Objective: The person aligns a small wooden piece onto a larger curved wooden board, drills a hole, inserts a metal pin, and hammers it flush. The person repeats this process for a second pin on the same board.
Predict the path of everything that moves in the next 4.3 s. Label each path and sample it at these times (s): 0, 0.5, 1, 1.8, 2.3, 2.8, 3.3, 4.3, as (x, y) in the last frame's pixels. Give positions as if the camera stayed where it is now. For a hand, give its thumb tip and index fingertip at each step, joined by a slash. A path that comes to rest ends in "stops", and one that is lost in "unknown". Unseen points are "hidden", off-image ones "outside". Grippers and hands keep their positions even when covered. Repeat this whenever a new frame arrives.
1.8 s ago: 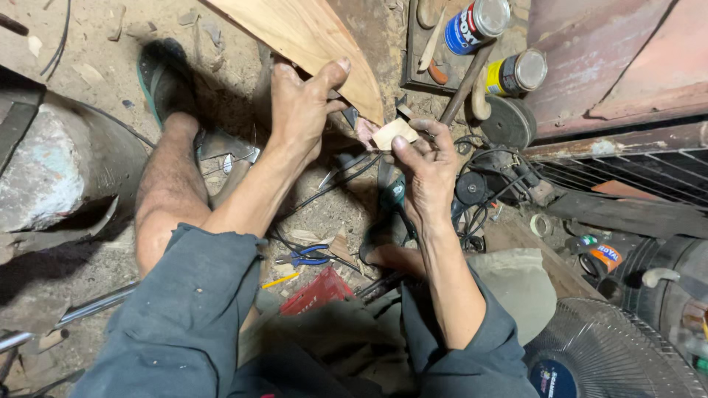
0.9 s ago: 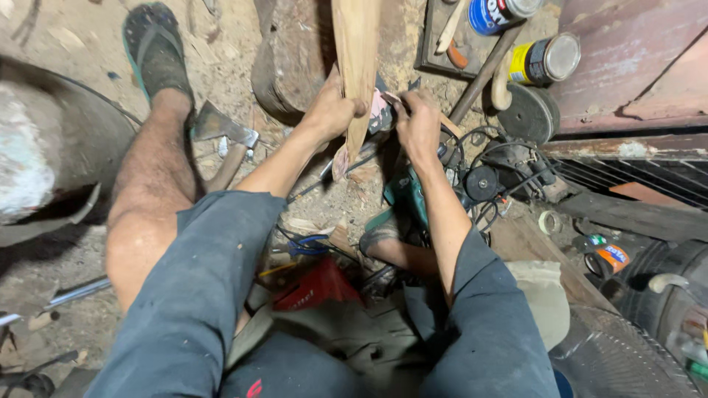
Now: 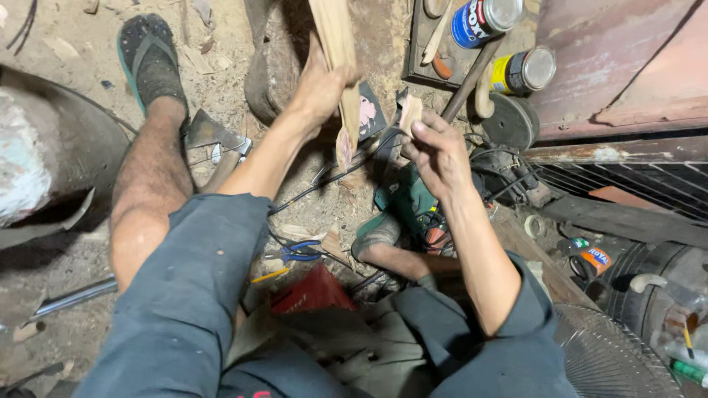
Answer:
large curved wooden board: (334, 28) (334, 23) (328, 40) (361, 37) (347, 39) (335, 38) (325, 91) (331, 73)
small wooden piece: (410, 114) (376, 166) (354, 176) (348, 177) (351, 203) (358, 192) (381, 126) (369, 106)
left hand: (363, 72)/(314, 25) (353, 60)/(323, 6) (350, 68)/outside (367, 86)/(327, 26) (357, 86)/(316, 28) (350, 73)/(298, 14) (335, 56)/(329, 48) (345, 25)/(348, 37)
right hand: (417, 124)/(412, 116) (377, 168)/(386, 164) (366, 196)/(365, 186) (371, 186)/(358, 179) (361, 210)/(361, 206) (367, 206)/(366, 208) (383, 125)/(389, 120) (379, 114)/(380, 103)

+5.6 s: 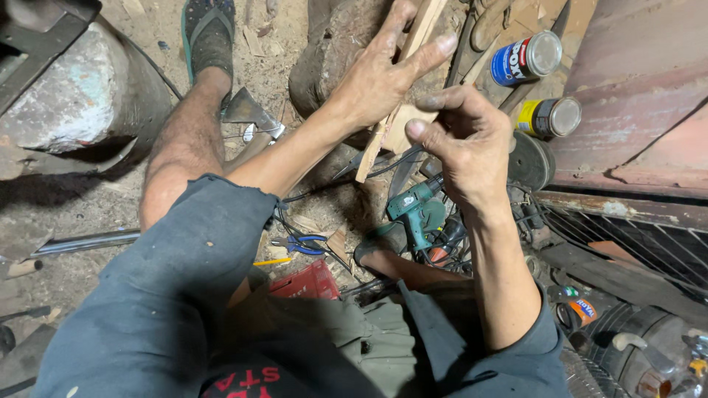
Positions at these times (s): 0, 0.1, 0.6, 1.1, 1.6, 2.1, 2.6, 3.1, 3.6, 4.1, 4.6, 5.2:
large curved wooden board: (424, 28) (422, 26) (426, 17) (410, 18) (395, 12) (381, 62) (402, 18) (393, 14) (391, 9) (398, 9) outside (279, 16)
small wooden piece: (404, 125) (416, 118) (408, 119) (407, 124) (411, 122) (416, 147) (387, 152) (399, 136) (385, 153) (440, 148) (466, 165) (449, 176)
left hand: (444, 53)/(432, 2) (444, 50)/(435, 1) (440, 38)/outside (431, 31)/outside (417, 13)/outside (403, 5)/outside (427, 18)/outside (420, 16)/outside (419, 12)/outside (433, 30)/outside (448, 84)/(447, 84) (427, 110)/(416, 84)
right hand: (412, 127)/(425, 107) (422, 114)/(438, 92) (420, 117)/(433, 104) (419, 125)/(435, 118) (426, 127)/(450, 125) (430, 160)/(454, 161) (395, 141)/(398, 129) (419, 127)/(425, 118) (398, 142)/(402, 131) (459, 151)/(468, 142) (481, 182)/(495, 181) (462, 189)/(483, 181)

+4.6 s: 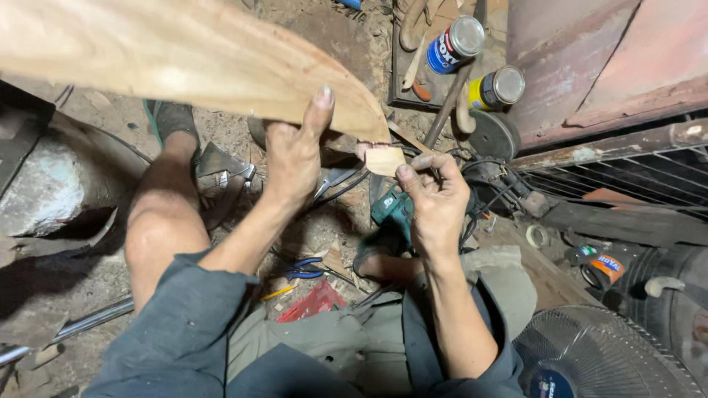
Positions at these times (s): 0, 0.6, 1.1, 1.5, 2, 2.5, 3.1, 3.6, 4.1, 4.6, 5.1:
large curved wooden board: (166, 50) (162, 91) (193, 92) (252, 206) (241, 294) (265, 273) (273, 286) (269, 291) (238, 268) (238, 272) (249, 277)
small wooden piece: (385, 161) (374, 176) (399, 173) (452, 184) (445, 214) (453, 221) (461, 231) (458, 229) (448, 224) (434, 222) (438, 219)
left hand: (324, 100)/(337, 100) (316, 126)/(310, 108) (329, 124)/(336, 106) (340, 190)/(365, 171) (426, 282)/(386, 218) (438, 248)/(404, 207) (438, 247)/(417, 220) (436, 245)/(410, 225) (398, 220)/(394, 178) (396, 217)/(394, 187) (406, 245)/(400, 197)
right hand: (402, 173)/(415, 168) (388, 184)/(406, 172) (402, 188)/(403, 161) (459, 193)/(457, 170) (447, 229)/(450, 209) (472, 230)/(470, 196) (463, 229)/(466, 210) (453, 228)/(457, 216) (449, 226)/(470, 201) (438, 223)/(457, 214) (412, 227)/(448, 202)

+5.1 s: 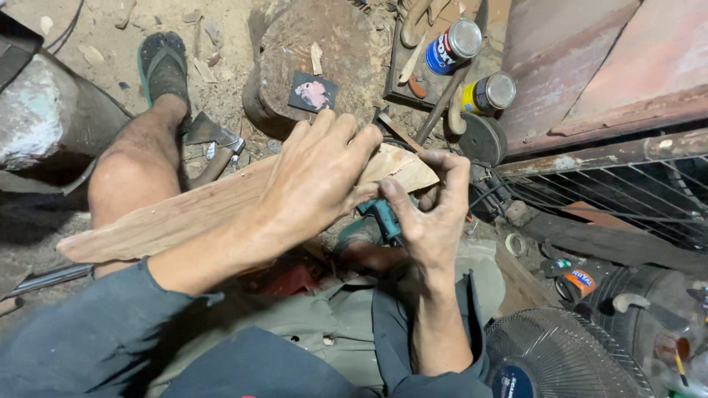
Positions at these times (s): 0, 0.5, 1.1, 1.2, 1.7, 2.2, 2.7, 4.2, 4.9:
large curved wooden board: (221, 208) (223, 210) (258, 143) (265, 137) (262, 164) (278, 209) (280, 242) (370, 197) (304, 239)
small wooden piece: (414, 176) (397, 177) (400, 30) (382, 34) (313, 49) (358, 111) (378, 136) (426, 194) (406, 166)
left hand: (379, 192)/(375, 140) (373, 191)/(371, 150) (358, 29)/(343, 23) (335, 0)/(325, 19) (289, 61)/(288, 71) (330, 124)/(326, 115) (353, 151)/(335, 140) (397, 206)/(383, 178) (373, 168)/(369, 167)
right hand: (387, 181)/(424, 160) (408, 166)/(419, 165) (385, 125)/(381, 128) (362, 113)/(355, 135) (355, 136)/(341, 148) (374, 121)/(365, 109) (373, 148)/(376, 144) (418, 219)/(445, 177) (406, 190)/(426, 154)

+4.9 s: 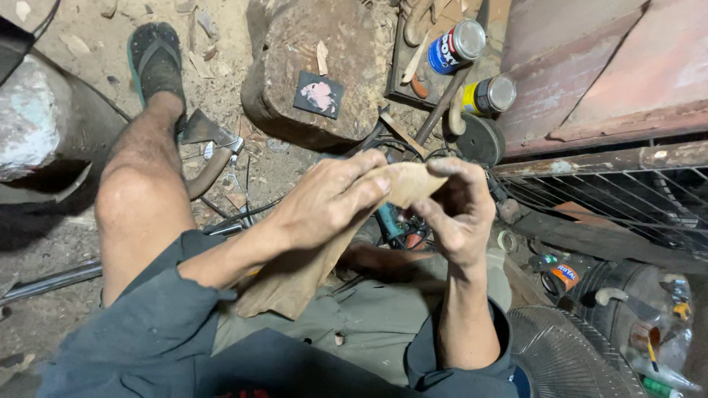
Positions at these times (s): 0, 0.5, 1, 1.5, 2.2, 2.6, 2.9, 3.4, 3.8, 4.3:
large curved wooden board: (315, 256) (308, 241) (360, 189) (284, 270) (285, 271) (280, 264) (356, 207) (293, 239) (255, 208) (259, 194)
small wooden piece: (418, 184) (396, 143) (404, 175) (395, 175) (410, 183) (402, 172) (401, 210) (365, 154) (261, 102) (266, 102)
teal electric drill: (388, 222) (388, 222) (388, 222) (388, 222) (388, 222) (388, 222) (388, 222) (388, 222) (388, 222) (364, 170)
left hand: (388, 188)/(380, 184) (375, 148)/(370, 143) (382, 193)/(364, 170) (385, 193)/(364, 171) (385, 201)/(366, 176) (382, 190)/(365, 169) (375, 219)/(351, 196) (348, 174)/(338, 157) (261, 107)/(246, 100) (267, 107)/(248, 98)
right hand: (416, 206)/(435, 170) (384, 173)/(407, 117) (390, 206)/(412, 161) (386, 197)/(403, 155) (393, 217)/(415, 163) (402, 193)/(402, 155) (395, 217)/(399, 193) (361, 166)/(366, 153) (364, 137)/(364, 138) (369, 207)/(396, 184)

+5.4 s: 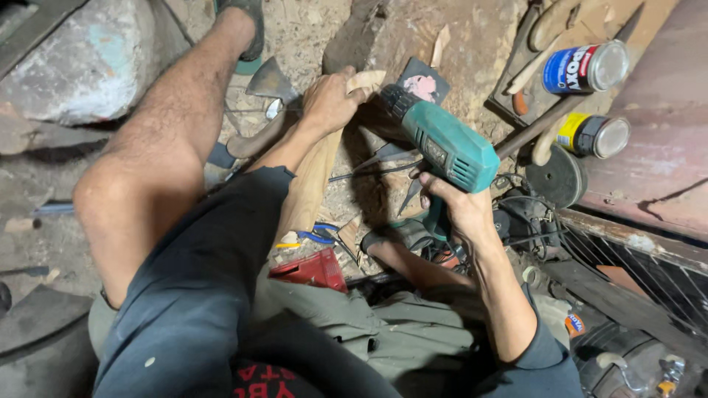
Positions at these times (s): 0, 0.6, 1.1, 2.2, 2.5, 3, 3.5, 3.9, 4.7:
teal electric drill: (448, 146) (436, 132) (433, 134) (435, 127) (434, 125) (433, 126) (428, 125) (425, 126) (421, 126)
right hand: (425, 179)/(426, 163) (425, 173)/(426, 156) (428, 175)/(425, 158) (427, 169)/(426, 154) (428, 168)/(427, 154) (428, 169)/(427, 154) (421, 168)/(421, 155) (418, 167)/(419, 158) (417, 165)/(416, 151)

